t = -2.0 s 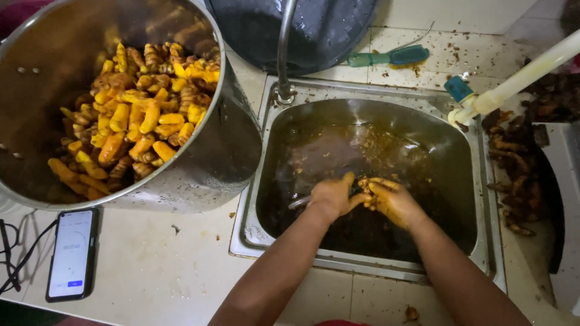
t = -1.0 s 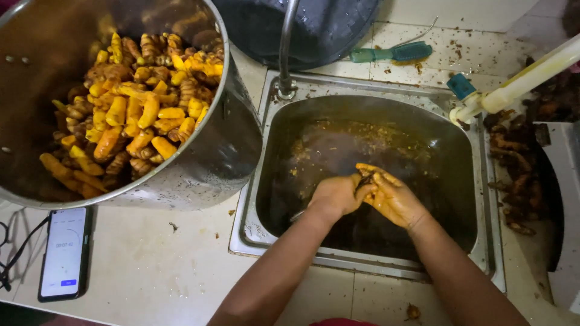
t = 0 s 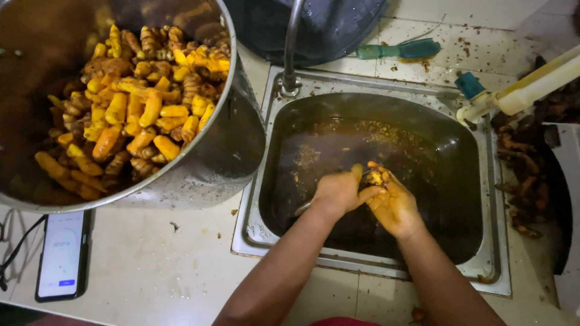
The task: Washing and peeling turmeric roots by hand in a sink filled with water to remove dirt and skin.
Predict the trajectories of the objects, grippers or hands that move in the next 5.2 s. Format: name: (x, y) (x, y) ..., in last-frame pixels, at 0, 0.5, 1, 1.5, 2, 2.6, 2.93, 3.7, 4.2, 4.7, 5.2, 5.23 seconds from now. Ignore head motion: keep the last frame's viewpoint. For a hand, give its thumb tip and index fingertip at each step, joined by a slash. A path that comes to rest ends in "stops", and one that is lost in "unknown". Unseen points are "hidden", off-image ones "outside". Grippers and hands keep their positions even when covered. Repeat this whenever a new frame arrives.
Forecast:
knobby yellow turmeric root: (376, 178) (377, 178) (377, 178) (373, 187) (376, 189) (380, 183) (378, 182) (377, 187) (383, 182) (383, 185) stops
left hand: (376, 190)/(357, 178) (374, 194)/(363, 187) (376, 192)/(363, 189) (373, 192)/(353, 179) (378, 194)/(356, 181) (381, 193)/(361, 185) (382, 192)/(363, 187) (383, 199)/(356, 183) (384, 197)/(367, 191) stops
right hand: (384, 174)/(371, 164) (381, 176)/(372, 166) (383, 175)/(374, 166) (378, 177)/(374, 174) (379, 178)/(377, 173) (383, 174)/(377, 168) (384, 176)/(375, 169) (379, 180)/(377, 173) (387, 175)/(379, 173) (386, 179)/(377, 176) (380, 184)/(378, 182) (378, 185)/(378, 181)

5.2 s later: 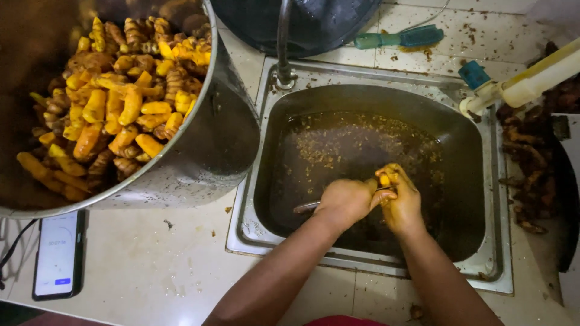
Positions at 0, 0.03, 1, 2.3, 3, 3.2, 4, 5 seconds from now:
small metal knife: (339, 199) (339, 199) (342, 204) (331, 189) (335, 199) (329, 194) (330, 201) (329, 199)
left hand: (384, 194)/(369, 191) (384, 194)/(369, 190) (391, 202)/(372, 203) (363, 184)/(364, 171) (380, 195)/(367, 176) (376, 198)/(368, 181) (384, 205)/(376, 184) (378, 202)/(366, 192)
right hand: (381, 179)/(378, 177) (378, 180)/(378, 176) (400, 166)/(389, 172) (383, 170)/(383, 170) (377, 174)/(379, 180) (377, 176)/(375, 176) (379, 174)/(374, 173) (383, 179)/(378, 174)

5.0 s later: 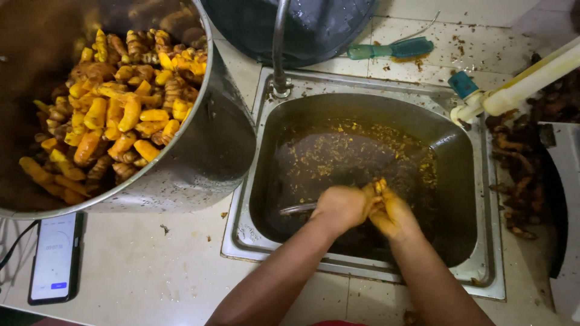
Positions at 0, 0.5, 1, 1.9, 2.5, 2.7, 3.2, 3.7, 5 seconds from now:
small metal knife: (324, 204) (323, 204) (323, 202) (323, 200) (337, 205) (329, 207) (316, 190) (335, 195) (324, 194)
knobby yellow turmeric root: (379, 189) (379, 187) (371, 188) (368, 187) (372, 190) (371, 191) (365, 189) (368, 187) (369, 186)
left hand: (372, 207)/(361, 197) (373, 204)/(363, 200) (375, 206)/(359, 178) (372, 203)/(350, 181) (374, 195)/(361, 183) (361, 195)/(364, 178) (324, 189)/(325, 187) (347, 196)/(358, 171) (363, 185)/(353, 178)
right hand: (378, 184)/(374, 180) (380, 179)/(375, 176) (372, 181)/(364, 176) (373, 182)/(368, 177) (370, 184)/(369, 177) (370, 184)/(367, 177) (364, 186)/(363, 180) (364, 182)/(362, 178) (371, 182)/(366, 175)

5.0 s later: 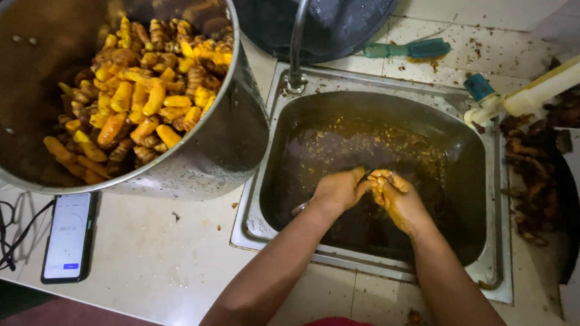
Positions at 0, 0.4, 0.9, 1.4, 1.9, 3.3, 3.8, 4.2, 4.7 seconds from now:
small metal knife: (333, 191) (329, 188) (332, 190) (330, 195) (336, 195) (330, 199) (365, 194) stops
knobby yellow turmeric root: (378, 186) (379, 187) (380, 185) (377, 183) (379, 181) (387, 187) (387, 183) (387, 182) (392, 177)
left hand: (372, 183)/(362, 177) (371, 182)/(362, 172) (375, 180)/(362, 177) (370, 197)/(360, 178) (383, 192)/(362, 178) (381, 194)/(371, 192) (384, 193)/(386, 175) stops
right hand: (380, 181)/(375, 174) (381, 180)/(374, 172) (383, 180)/(381, 172) (381, 180)/(377, 173) (384, 178)/(384, 174) (389, 178)/(383, 176) (391, 180)/(387, 177) (387, 183)/(385, 174) (396, 177)/(396, 165)

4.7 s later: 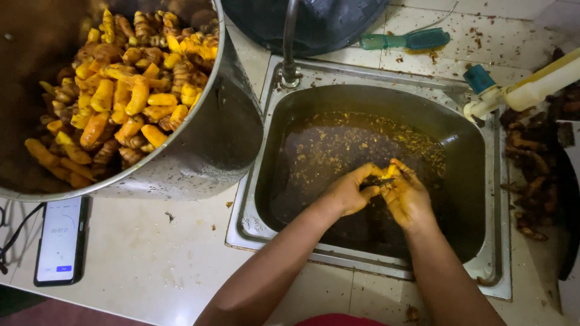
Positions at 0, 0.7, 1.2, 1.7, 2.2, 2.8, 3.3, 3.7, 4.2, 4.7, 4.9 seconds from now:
small metal knife: (362, 186) (356, 171) (346, 171) (358, 174) (358, 173) (354, 170) (356, 174) (356, 173) (349, 190) (319, 157) (319, 167)
knobby yellow turmeric root: (391, 173) (388, 168) (387, 171) (378, 178) (380, 176) (379, 174) (381, 177) (380, 174) (382, 170) (362, 102) (168, 40)
left hand: (380, 187)/(383, 174) (370, 168)/(373, 159) (361, 173)/(359, 160) (369, 177)/(371, 163) (372, 176)/(375, 162) (373, 171)/(374, 158) (376, 176)/(377, 160) (374, 172)/(374, 161) (371, 171)/(371, 161) (329, 151)/(327, 147) (333, 186)/(330, 180)
right hand: (395, 172)/(394, 161) (397, 166)/(403, 154) (391, 168)/(390, 154) (380, 173)/(379, 163) (382, 172)/(382, 166) (382, 171)/(380, 165) (384, 171)/(384, 159) (382, 173)/(385, 162) (386, 171)/(388, 160) (362, 108)/(370, 91) (185, 30)/(160, 6)

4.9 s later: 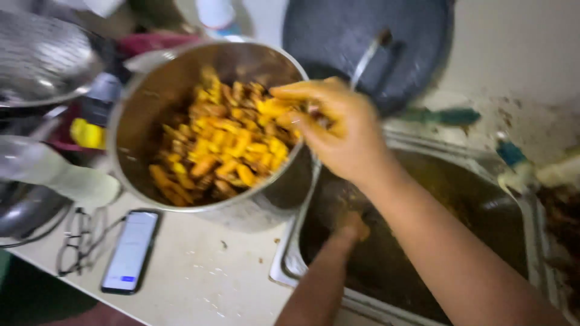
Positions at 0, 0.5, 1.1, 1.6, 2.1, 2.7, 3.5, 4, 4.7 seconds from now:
small metal knife: (350, 217) (349, 212) (355, 214) (357, 210) (358, 228) (375, 216) (380, 220) (377, 230) (360, 241)
knobby yellow turmeric root: (274, 108) (233, 146) stops
small brownish turmeric root: hidden hidden (398, 288) (400, 259) (403, 245) (399, 228) (406, 234) (401, 229) (403, 234)
left hand: (363, 237)/(360, 231) (357, 224)/(355, 221) (364, 219)/(361, 213) (361, 218)/(359, 210) (367, 235)/(364, 223) (384, 219)/(383, 220) (384, 217)/(386, 212) (404, 235)/(389, 222) (400, 236)/(386, 229)
right hand: (299, 107)/(289, 93) (414, 189)/(415, 183) (393, 296)/(386, 292) (407, 238)/(387, 240) (402, 241)/(400, 232) (410, 226)/(416, 214) (405, 225)/(403, 221) (405, 223)/(400, 219) (406, 226)/(403, 226)

